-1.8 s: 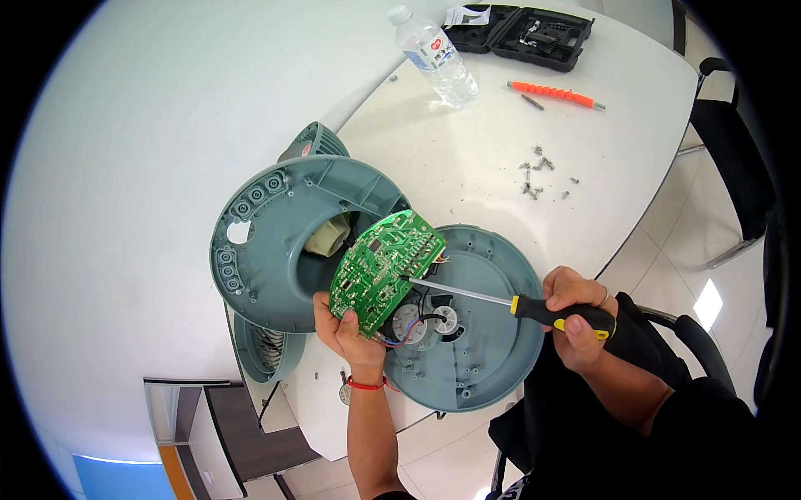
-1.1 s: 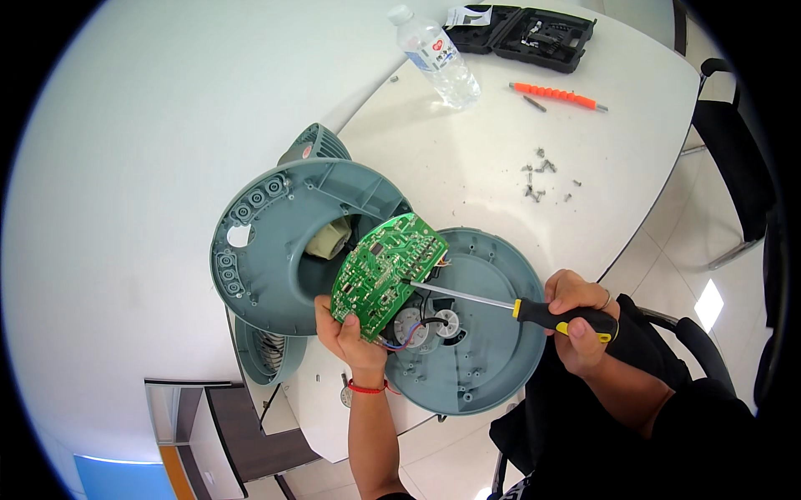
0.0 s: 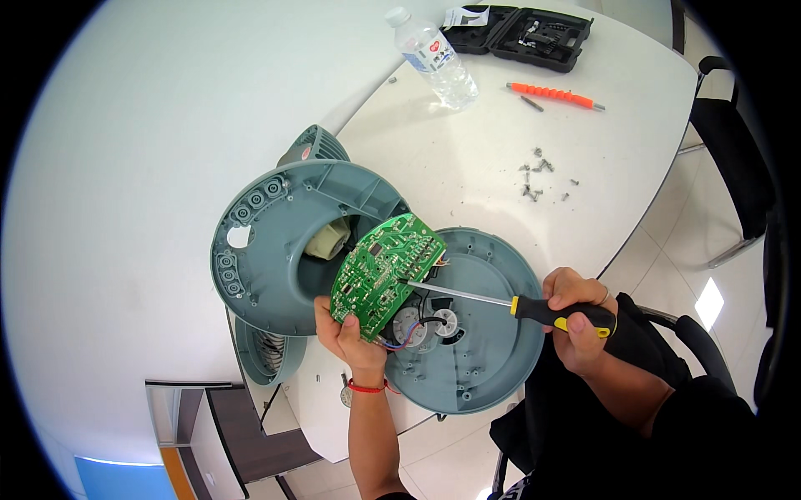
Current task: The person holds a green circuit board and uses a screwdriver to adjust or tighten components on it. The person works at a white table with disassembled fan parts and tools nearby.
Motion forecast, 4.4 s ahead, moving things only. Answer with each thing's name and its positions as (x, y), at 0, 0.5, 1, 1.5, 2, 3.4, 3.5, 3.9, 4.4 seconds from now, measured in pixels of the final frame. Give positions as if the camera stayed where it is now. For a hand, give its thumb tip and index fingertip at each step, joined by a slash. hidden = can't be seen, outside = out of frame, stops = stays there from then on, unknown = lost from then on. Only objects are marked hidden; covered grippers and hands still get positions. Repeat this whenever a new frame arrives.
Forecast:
right hand: (574, 320)/(556, 308) (571, 327)/(555, 309) (570, 327)/(555, 310) (569, 327)/(554, 309) (569, 326)/(554, 307) (557, 325)/(549, 302) stops

